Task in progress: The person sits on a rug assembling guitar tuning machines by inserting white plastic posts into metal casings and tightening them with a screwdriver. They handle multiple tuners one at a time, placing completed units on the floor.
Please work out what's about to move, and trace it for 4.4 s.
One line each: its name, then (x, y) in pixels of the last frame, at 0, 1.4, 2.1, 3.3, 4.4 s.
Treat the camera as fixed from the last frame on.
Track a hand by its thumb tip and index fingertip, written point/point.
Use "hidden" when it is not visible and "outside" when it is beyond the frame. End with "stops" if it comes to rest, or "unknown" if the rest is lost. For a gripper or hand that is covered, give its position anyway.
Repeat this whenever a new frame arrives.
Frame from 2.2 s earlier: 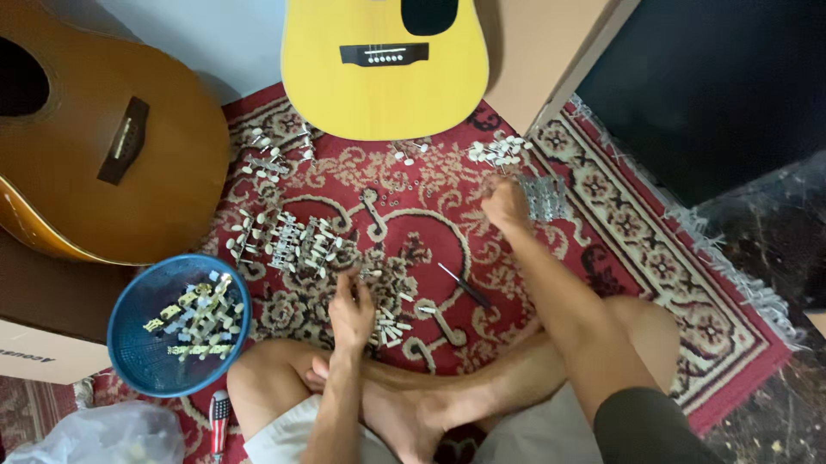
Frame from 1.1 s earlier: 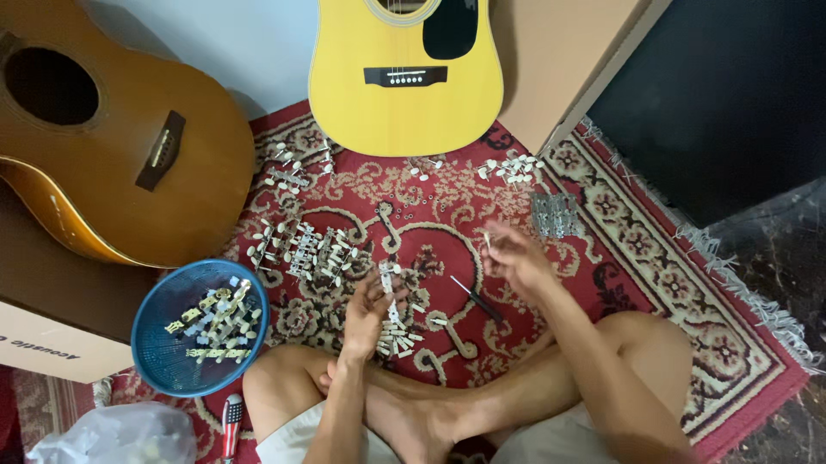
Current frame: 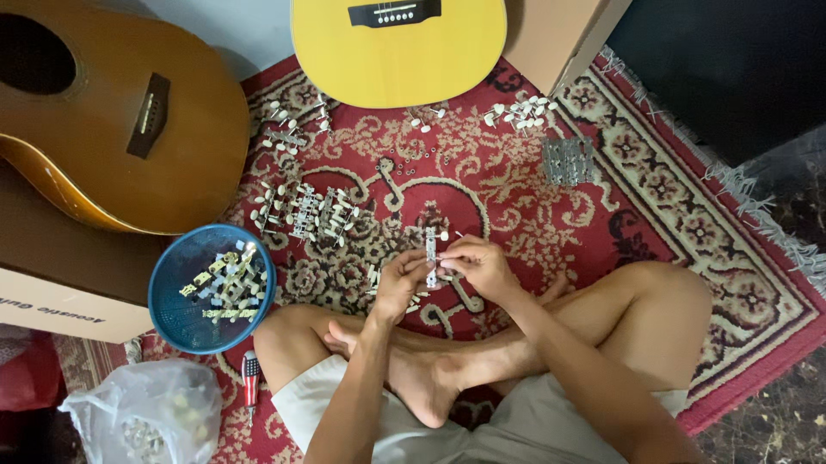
left hand: (436, 263)/(433, 252) (438, 264)/(435, 253) (439, 267)/(440, 260) (425, 261)/(440, 266) (422, 263)/(435, 275)
right hand: (439, 264)/(438, 254) (445, 259)/(443, 249) (438, 262)/(439, 256) (440, 262)/(436, 255) (438, 257)/(440, 276)

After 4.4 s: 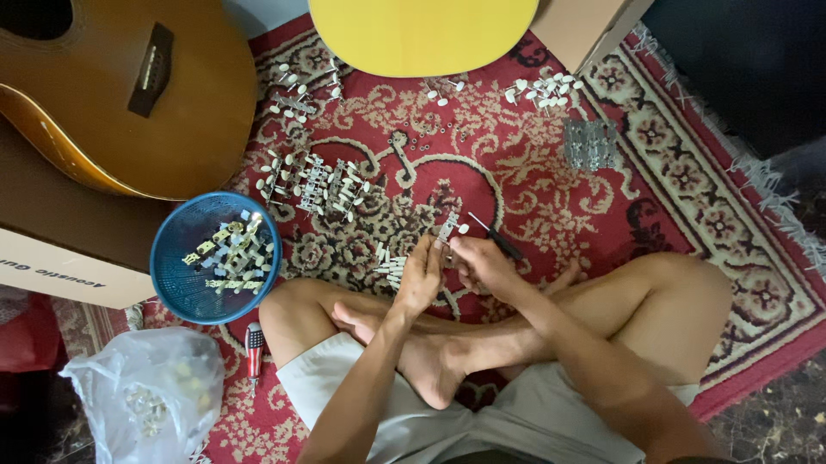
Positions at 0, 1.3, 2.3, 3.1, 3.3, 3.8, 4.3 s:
metal tuning machine plate: (447, 231) (450, 234) (388, 216) (429, 232) (425, 228) (430, 230) (446, 238)
tuning key with white oval knob: hidden hidden (399, 214) (438, 228) (434, 224) (439, 227) (455, 236)
white plastic tuner post: hidden hidden (455, 261) (448, 239) (450, 236) (452, 234) hidden
left hand: (436, 244)/(449, 257) (441, 244)/(452, 257) (388, 224)/(391, 226) (425, 234)/(428, 230) (421, 235)/(425, 231) (429, 235)/(432, 234) (449, 243)/(446, 235)
right hand: (453, 239)/(453, 258) (451, 246)/(458, 262) (454, 267)/(459, 258) (451, 243)/(445, 236) (450, 241)/(448, 231) (453, 237)/(453, 227) (453, 245)/(453, 233)

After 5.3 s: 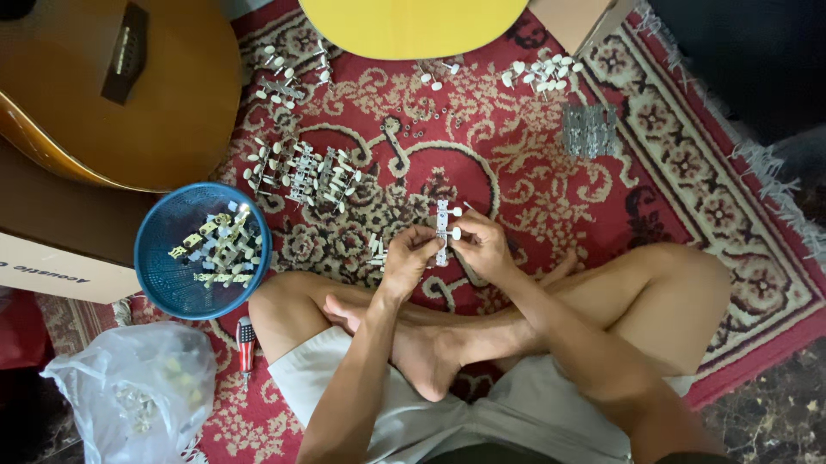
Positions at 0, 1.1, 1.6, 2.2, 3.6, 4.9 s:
metal tuning machine plate: (441, 232) (407, 212) (411, 205) (401, 205) (429, 213) (430, 212)
tuning key with white oval knob: (454, 233) (419, 209) (423, 206) (414, 202) hidden (445, 214)
small metal gear: hidden hidden (454, 113) (452, 158) (431, 220) (431, 223)
left hand: (444, 241)/(439, 236) (411, 220)/(408, 216) (416, 218)/(411, 213) (409, 214)/(406, 213) (430, 223)/(424, 217) (429, 230)/(426, 219)
right hand: (451, 239)/(447, 231) (450, 118)/(448, 112) (452, 118)/(455, 111) (446, 161)/(444, 159) (432, 223)/(437, 212) (435, 224)/(448, 217)

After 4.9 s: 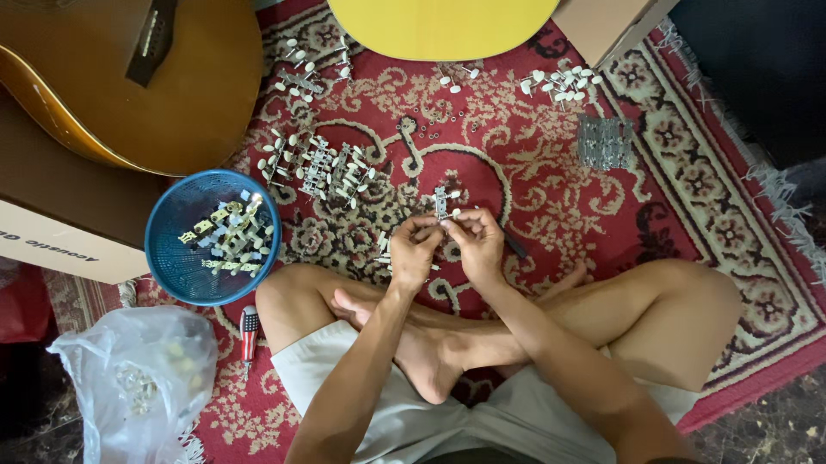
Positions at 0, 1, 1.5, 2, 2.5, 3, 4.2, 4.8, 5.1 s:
metal tuning machine plate: (441, 211) (443, 220) (425, 216) (427, 219) (436, 221) (440, 218) stops
black-handled screwdriver: (511, 241) (511, 241) (511, 241) (511, 241) (511, 241) (511, 241) (500, 232) (497, 225) (483, 246)
tuning key with white oval knob: (456, 214) (456, 220) (438, 212) (439, 214) (449, 219) hidden (454, 224) stops
right hand: (445, 223)/(458, 217) (447, 223)/(454, 214) (481, 244)/(483, 238) (472, 240)/(475, 237) (444, 232)/(440, 229) (449, 228)/(444, 229) (477, 202)/(484, 207) (489, 237)/(488, 223) (474, 248)/(473, 236)

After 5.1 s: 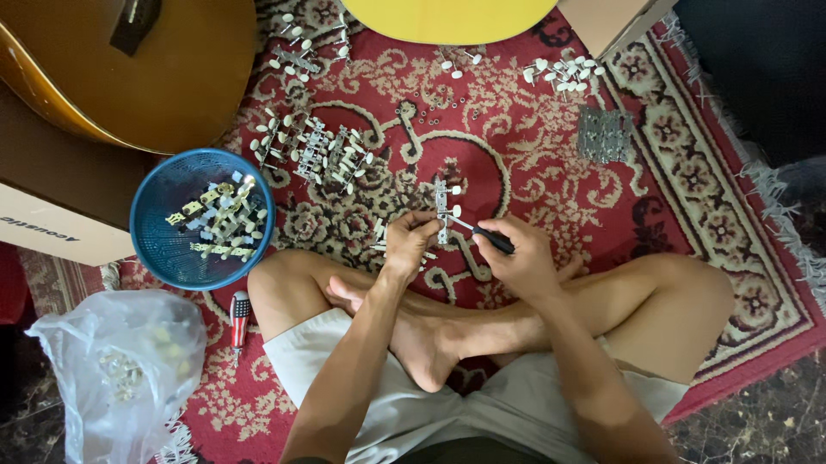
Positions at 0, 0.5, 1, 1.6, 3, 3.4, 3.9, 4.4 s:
right hand: (475, 236)/(475, 225) (479, 235)/(477, 225) (478, 235)/(478, 226) (469, 244)/(475, 235) (468, 240)/(475, 236) (464, 239)/(466, 237) (466, 250)/(473, 236) (466, 252)/(477, 235)

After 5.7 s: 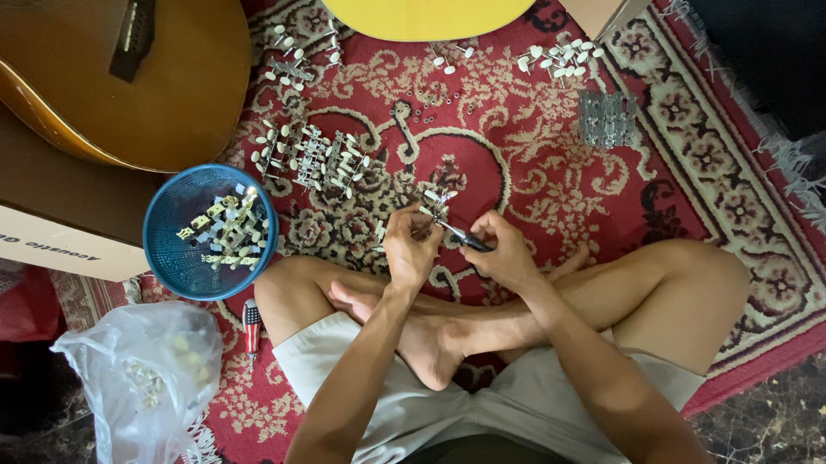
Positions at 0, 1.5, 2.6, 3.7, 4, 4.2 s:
black-handled screwdriver: (467, 238) (470, 238) (470, 238) (469, 238) (462, 242) (457, 253)
right hand: (464, 252)/(472, 232) (466, 249)/(468, 247) (464, 247)/(467, 244) (465, 246)/(466, 239) (457, 251)/(442, 237) (448, 253)/(440, 251)

